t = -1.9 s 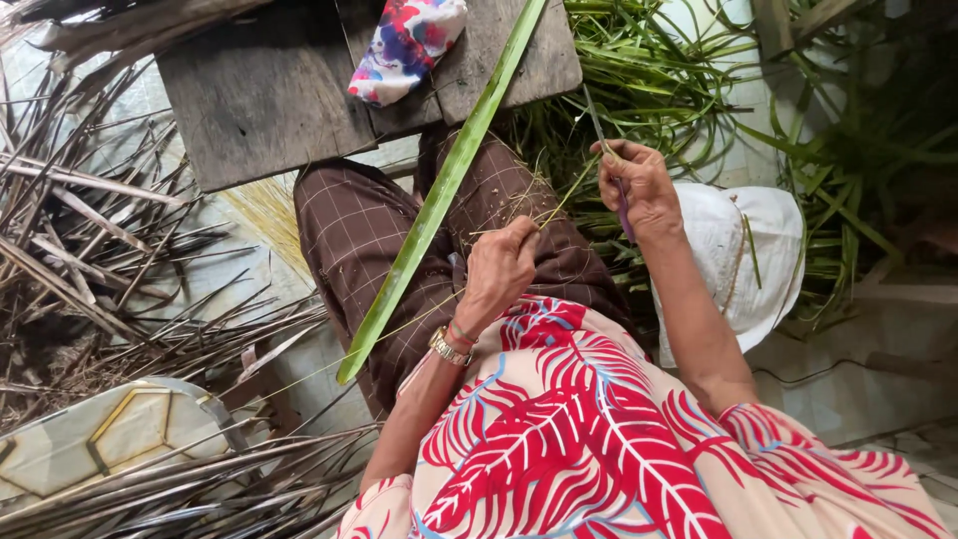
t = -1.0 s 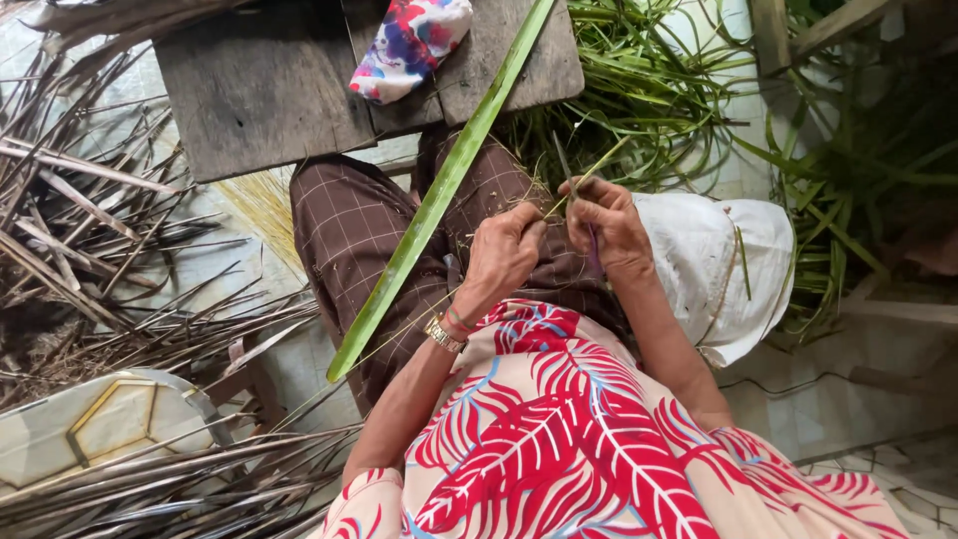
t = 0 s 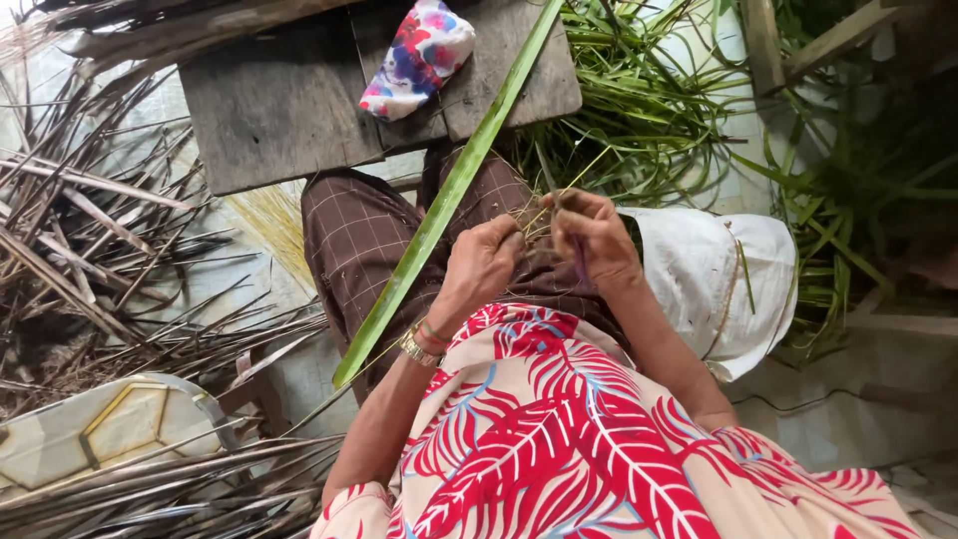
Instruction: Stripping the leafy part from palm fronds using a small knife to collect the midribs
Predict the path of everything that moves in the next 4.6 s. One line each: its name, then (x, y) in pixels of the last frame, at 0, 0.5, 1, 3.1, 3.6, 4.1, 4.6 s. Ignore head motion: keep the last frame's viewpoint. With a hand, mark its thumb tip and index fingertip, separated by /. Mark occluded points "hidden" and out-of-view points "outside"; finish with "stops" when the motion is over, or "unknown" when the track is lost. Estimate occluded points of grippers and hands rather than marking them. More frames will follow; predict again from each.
small knife with purple handle: (563, 219) (602, 224) (603, 191) (630, 241) (615, 235) (623, 245) (607, 223)
thin palm midrib: (457, 287) (448, 264) (445, 282) hidden hidden hidden hidden
left hand: (519, 239)/(525, 246) (499, 223)/(503, 228) (521, 235)/(522, 242) unknown
right hand: (560, 218)/(554, 198) (590, 193)/(583, 175) (605, 177)/(595, 163) (618, 195)/(616, 192) (608, 203)/(607, 201) (610, 208)/(607, 202) (599, 200)/(592, 196)

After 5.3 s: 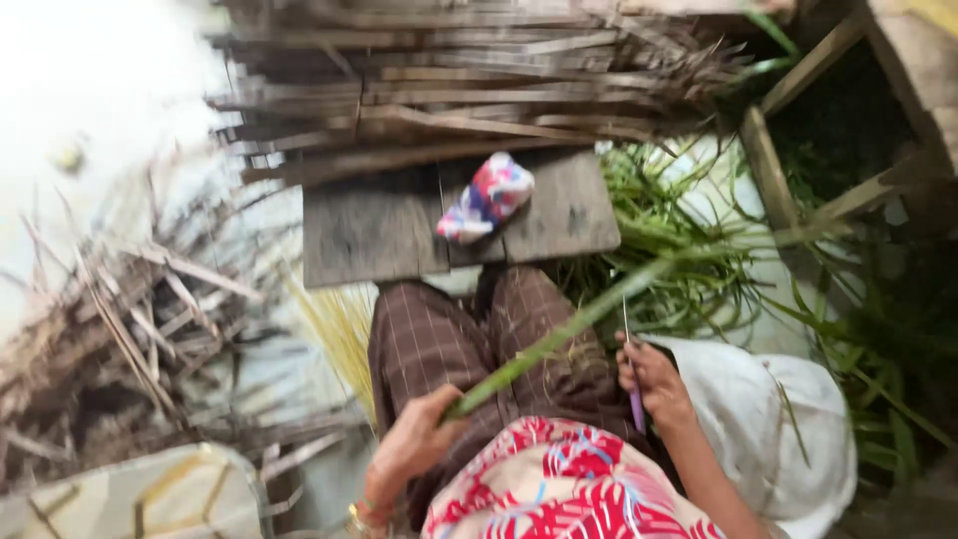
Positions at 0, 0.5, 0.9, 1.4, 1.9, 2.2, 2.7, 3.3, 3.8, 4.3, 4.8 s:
small knife with purple handle: (630, 361) (667, 377) (669, 383) (643, 360) (636, 359) (637, 360) (634, 356) (647, 355) (689, 316) (761, 327) (851, 370)
green palm leaflet with midrib: (647, 277) (738, 289) (665, 212) (645, 258) (664, 260) (661, 261) (655, 256) (662, 267) (661, 289) (657, 309) (631, 252)
left hand: (459, 421)/(463, 411) (578, 348)/(576, 361) (588, 311)/(587, 321) (600, 310)/(600, 311) (602, 314)/(600, 318) (600, 317)/(597, 321) (598, 324)/(592, 330) (600, 330)/(594, 335) (582, 354)/(574, 354) (467, 363)/(474, 361) (443, 312)/(451, 306)
right hand: (629, 346)/(619, 336) (672, 346)/(662, 338) (664, 363)/(661, 349) (638, 373)/(640, 357) (636, 366)/(637, 356) (638, 367)/(638, 357) (633, 362)/(626, 356) (631, 342)/(626, 328) (673, 299)/(673, 290) (757, 298)/(755, 295) (855, 366)/(857, 360)

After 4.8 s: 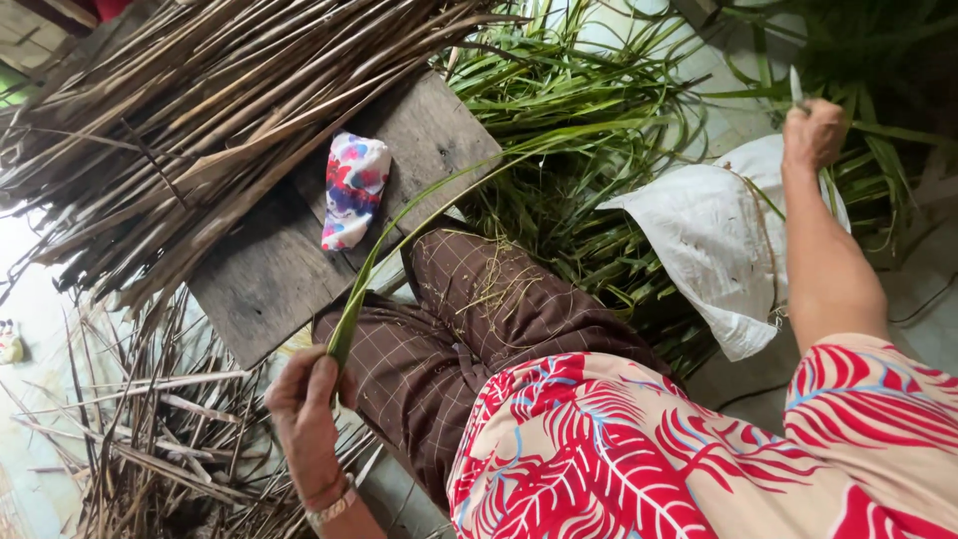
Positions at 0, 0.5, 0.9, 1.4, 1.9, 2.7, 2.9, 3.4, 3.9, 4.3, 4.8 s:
small knife with purple handle: (801, 114) (595, 206) (560, 219) (537, 189) (584, 161) (525, 264) (524, 263) (519, 271) (515, 270) (525, 265) (532, 226)
green palm leaflet with midrib: (486, 172) (570, 108) (603, 101) (636, 147) (586, 76) (492, 155) (491, 155) (489, 162) (487, 154) (497, 149) (505, 187)
left hand: (334, 359)/(338, 349) (524, 232)/(524, 221) (534, 237)/(529, 232) (539, 231)/(535, 225) (508, 231)/(511, 228) (486, 247)/(496, 244) (482, 252)/(493, 248) (479, 257)/(491, 254) (483, 259)/(492, 256) (489, 261)/(496, 262) (471, 317)/(477, 321)
right hand: (802, 108)/(803, 99) (576, 187)/(568, 192) (540, 214)/(544, 217) (530, 204)/(528, 209) (575, 156)/(576, 150) (512, 254)/(498, 233) (512, 253)/(500, 234) (506, 262)/(496, 242) (506, 260)/(498, 244) (511, 238)/(502, 226) (522, 199)/(513, 190)

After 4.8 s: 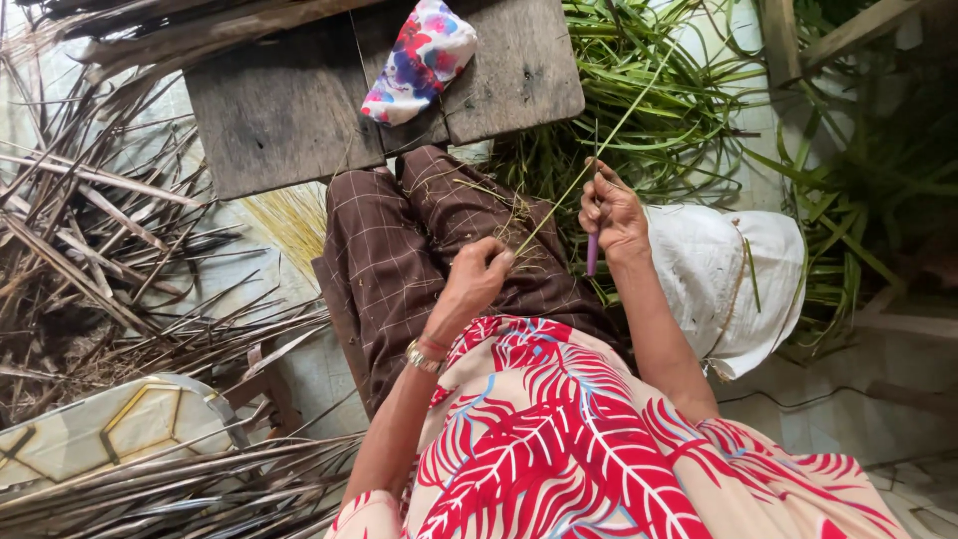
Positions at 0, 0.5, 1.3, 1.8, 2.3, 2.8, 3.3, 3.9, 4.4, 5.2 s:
small knife with purple handle: (594, 202) (599, 199) (630, 194) (663, 196) (692, 192) (649, 212) (573, 237) (574, 233) (613, 203) (623, 195)
green palm leaflet with midrib: (602, 150) (564, 192) (493, 236) (422, 258) (185, 118) (618, 104) (641, 117) (637, 115) (638, 147) (589, 200)
left hand: (509, 258)/(511, 264) (438, 303)/(442, 316) (313, 346)/(318, 354) (188, 374)/(197, 376) (206, 356)/(201, 340) (518, 214)/(519, 212) (558, 209)/(564, 214) (571, 199)/(575, 203) (549, 259)/(548, 260) (441, 345)/(441, 344)
right hand: (600, 171)/(595, 158) (606, 167)/(603, 156) (643, 163)/(641, 153) (681, 160)/(680, 159) (679, 178)/(696, 175) (644, 222)/(646, 195) (573, 238)/(571, 203) (580, 214)/(577, 189) (623, 183)/(619, 163) (637, 172)/(630, 153)

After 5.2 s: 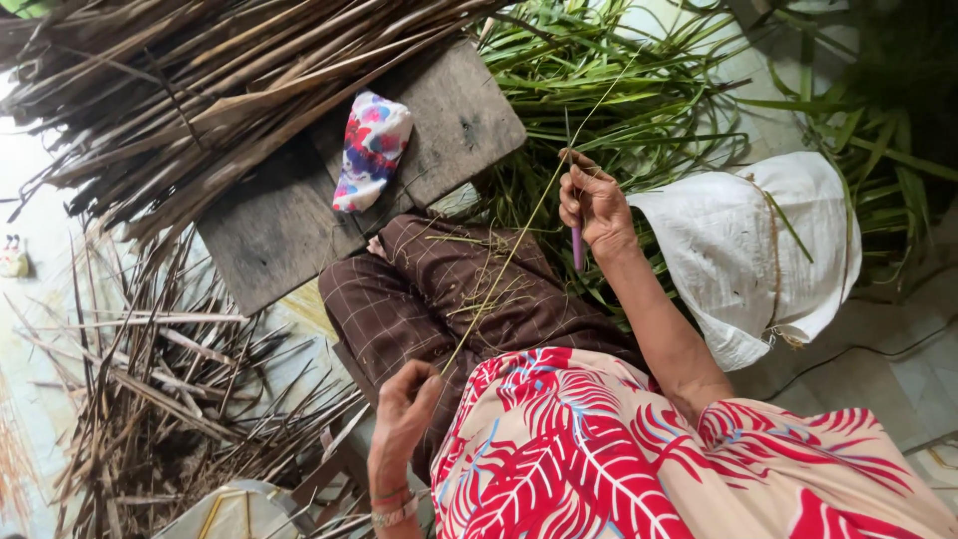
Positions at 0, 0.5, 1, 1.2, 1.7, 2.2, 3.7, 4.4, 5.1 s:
small knife with purple handle: (573, 192) (600, 177) (624, 169) (641, 168) (626, 206) (509, 250) (514, 250) (514, 258) (514, 264)
green palm leaflet with midrib: (536, 210) (518, 238) (499, 252) (411, 293) (496, 187) (541, 154) (510, 214) (505, 237) (494, 273)
left hand: (442, 384)/(442, 383) (382, 412)/(385, 412) (342, 427)/(347, 431) (329, 438)/(335, 439) (412, 369)/(413, 373) (480, 272)/(484, 272) (449, 359)/(453, 356) (479, 314)/(481, 314) (457, 366)/(461, 368)
right hand: (576, 167)/(567, 152) (607, 147)/(600, 133) (633, 140)/(628, 129) (647, 137)/(642, 124) (626, 216)/(617, 196) (511, 257)/(500, 233) (505, 248)/(504, 240) (509, 259)/(509, 251) (506, 258)/(508, 251)

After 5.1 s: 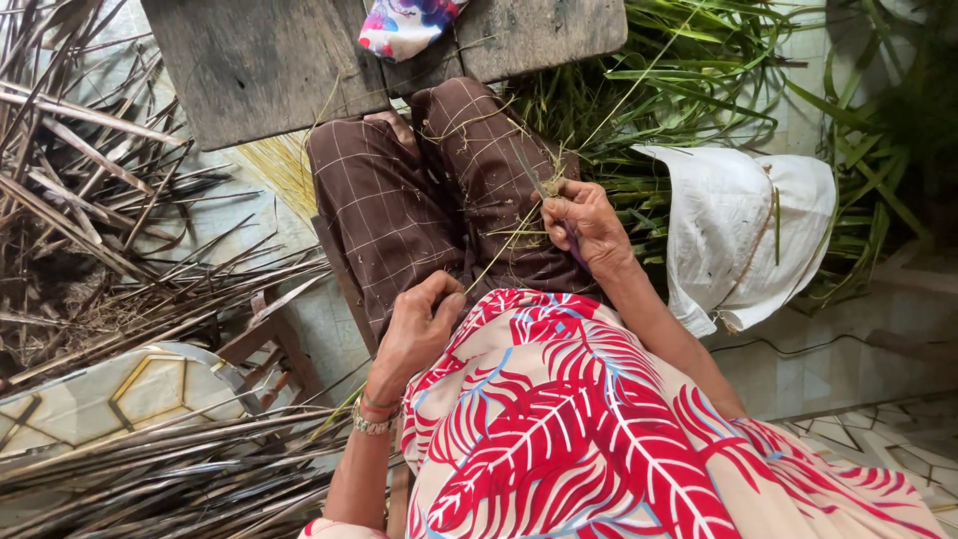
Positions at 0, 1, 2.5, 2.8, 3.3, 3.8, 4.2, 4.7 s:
small knife with purple handle: (551, 210) (632, 181) (616, 204) (618, 200) (629, 189) (588, 229) (585, 237) (597, 236)
green palm leaflet with midrib: (531, 213) (530, 251) (556, 239) (548, 241) (551, 245) (569, 232) (584, 227) (586, 235)
left hand: (458, 300)/(462, 303) (420, 338)/(422, 343) (487, 294)/(493, 304) (468, 305)/(473, 317) (487, 314)/(489, 303) (565, 230)/(569, 237) (567, 235)/(573, 247) (550, 260)/(553, 275)
right hand: (545, 199)/(550, 192) (633, 171)/(628, 166) (612, 192)/(615, 183) (618, 187)/(620, 176) (625, 175)/(624, 164) (582, 228)/(586, 208) (586, 247)/(588, 231) (599, 242)/(605, 221)

